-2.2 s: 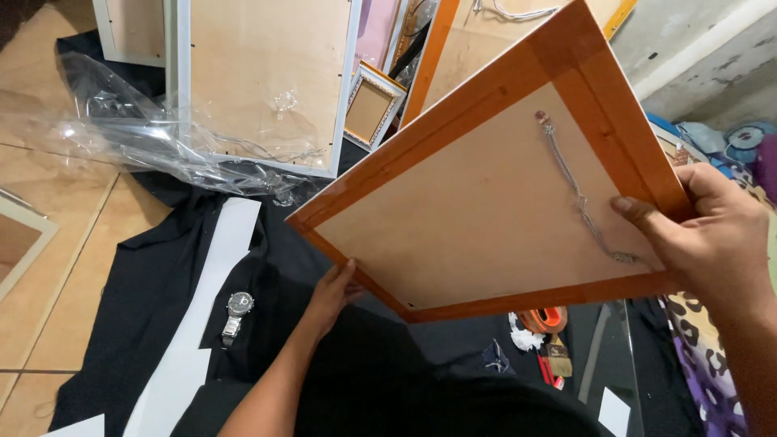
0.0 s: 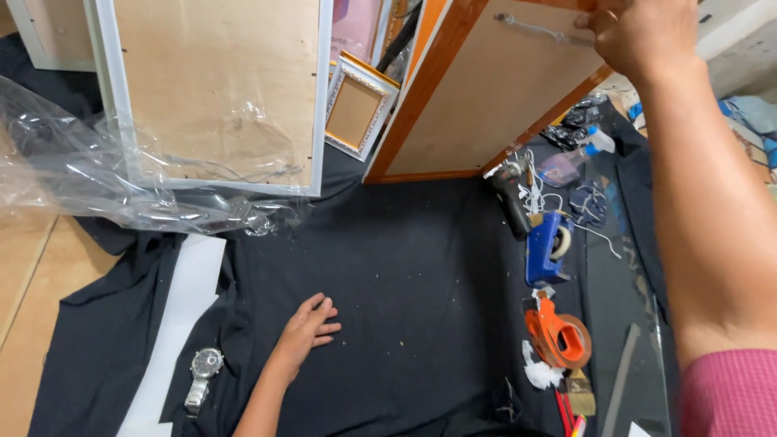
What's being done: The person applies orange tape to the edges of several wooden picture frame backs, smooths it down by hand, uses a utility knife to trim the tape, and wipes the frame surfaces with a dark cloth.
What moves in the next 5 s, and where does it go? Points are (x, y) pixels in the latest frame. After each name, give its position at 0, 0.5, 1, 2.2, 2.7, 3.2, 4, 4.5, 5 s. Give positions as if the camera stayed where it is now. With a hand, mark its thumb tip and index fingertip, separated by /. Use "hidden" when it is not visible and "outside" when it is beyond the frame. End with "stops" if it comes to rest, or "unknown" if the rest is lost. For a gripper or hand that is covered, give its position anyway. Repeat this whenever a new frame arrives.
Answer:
picture frame with orange-taped back: (488, 87) (467, 104) (420, 143) stops
white picture frame with hanging cord: (218, 85) (218, 85) (218, 85) (245, 79) (250, 75) (216, 65) (388, 262) (370, 419) (410, 296)
left hand: (328, 299)/(323, 294) (341, 302)/(350, 301) (345, 295)/(355, 290) (304, 269)/(314, 259) (294, 262)/(306, 253) (292, 262)/(297, 250) (250, 309)/(323, 270) (337, 337)/(357, 316) (369, 359)/(409, 348)

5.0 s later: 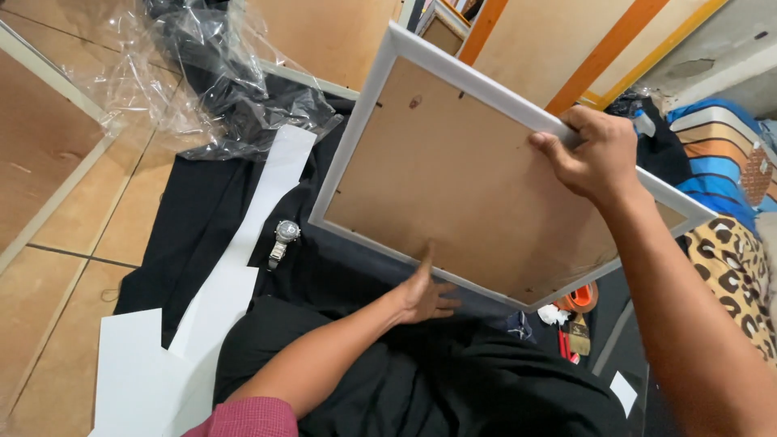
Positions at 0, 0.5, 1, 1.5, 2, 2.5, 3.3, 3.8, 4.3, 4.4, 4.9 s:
white picture frame with hanging cord: (480, 188) (474, 198) (465, 207) (452, 212) (469, 215) (466, 221) (470, 219) (469, 212) (471, 209) (470, 210) (461, 212)
left hand: (422, 251)/(446, 262) (446, 282)/(462, 288) (393, 165)/(375, 128) (380, 157)/(383, 146) (382, 166)/(385, 154) (388, 168)/(386, 157) (393, 176)/(381, 157) (384, 170)/(378, 172) (366, 161)/(366, 165) (369, 151)/(368, 158) (389, 164)/(387, 154)
right hand: (535, 133)/(567, 141) (529, 179)/(557, 184) (520, 187)/(540, 188) (468, 195)/(493, 146) (403, 158)/(399, 158) (414, 162)/(414, 168) (418, 169)/(423, 172) (399, 167)/(406, 172) (396, 176)/(406, 178) (390, 173)/(401, 171) (417, 145)/(421, 157)

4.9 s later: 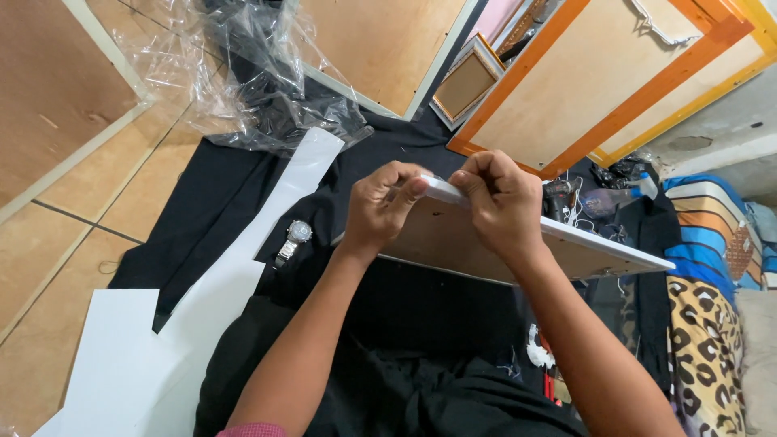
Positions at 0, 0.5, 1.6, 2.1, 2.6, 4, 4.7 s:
white picture frame with hanging cord: (486, 240) (482, 236) (517, 237) (513, 229) (507, 243) (445, 257) (420, 232)
left hand: (427, 182)/(423, 173) (440, 194)/(421, 178) (472, 188)/(470, 179) (513, 182)/(502, 173) (515, 208)/(509, 194) (383, 252)/(375, 269) (366, 252)/(348, 249)
right hand: (458, 169)/(461, 181) (457, 182)/(461, 182) (506, 273)/(535, 262) (491, 279)/(512, 265) (480, 279)/(472, 287) (491, 267)/(507, 259) (537, 269)/(529, 271)

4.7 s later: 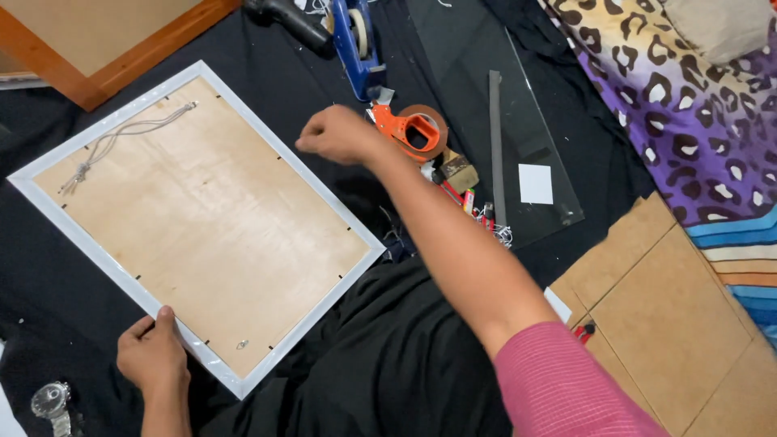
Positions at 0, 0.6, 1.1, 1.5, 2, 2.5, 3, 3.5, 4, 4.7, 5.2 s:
white picture frame with hanging cord: (200, 218) (210, 215) (206, 217) (215, 224) (225, 217) (212, 209) (208, 209) (208, 209) (208, 211) (209, 218) (213, 219)
red utility knife: (450, 194) (456, 205) (464, 202) (454, 177) (185, 264) (193, 286) (183, 291) (175, 282) (191, 303) (231, 335) (252, 348)
left hand: (165, 308)/(152, 322) (170, 307)/(161, 320) (162, 308)/(159, 317) (167, 312)/(158, 316) (173, 303)/(179, 312) (174, 290)/(170, 298) (150, 287)/(174, 303) (147, 289)/(170, 301) (149, 287)/(171, 298) (151, 285)/(175, 309) (155, 283)/(178, 309)
right hand: (299, 144)/(304, 148) (462, 214)/(468, 213) (474, 208)/(465, 201) (448, 166)/(449, 170) (196, 273)/(198, 261) (194, 288)/(198, 278) (194, 296)/(189, 281) (187, 291)/(184, 277) (203, 309)/(198, 297) (245, 339)/(237, 329) (268, 354)/(265, 342)

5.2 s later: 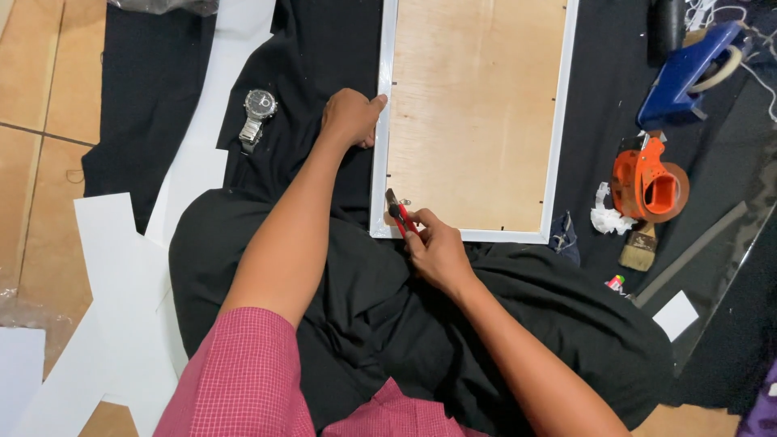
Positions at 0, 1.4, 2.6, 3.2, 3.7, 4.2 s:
white picture frame with hanging cord: (474, 97) (478, 95) (465, 88) stops
red utility knife: (399, 216) (451, 146) (422, 4) (424, 11) (423, 45) (422, 89)
left hand: (382, 99)/(375, 134) (381, 127)/(369, 133) (382, 44)/(374, 68) stops
right hand: (411, 233)/(408, 220) (476, 160)/(476, 165) outside outside (414, 23)/(416, 5) (411, 67)/(412, 49)

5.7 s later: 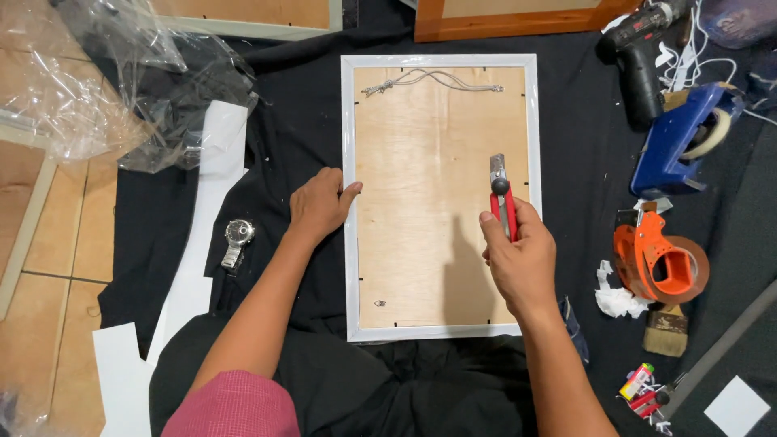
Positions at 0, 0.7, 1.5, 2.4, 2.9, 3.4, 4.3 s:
white picture frame with hanging cord: (442, 197) (443, 199) (439, 203) (448, 224) (503, 368) outside outside
red utility knife: (501, 200) (579, 193) (572, 242) stops
left hand: (355, 180)/(338, 196) (353, 129)/(337, 132) (358, 131)/(350, 150) (189, 235)/(235, 214) (28, 393)/(144, 331) unknown
right hand: (489, 214)/(496, 203) (554, 201)/(569, 203) (530, 197)/(542, 213) (637, 244)/(585, 244) outside/(763, 300) outside unknown

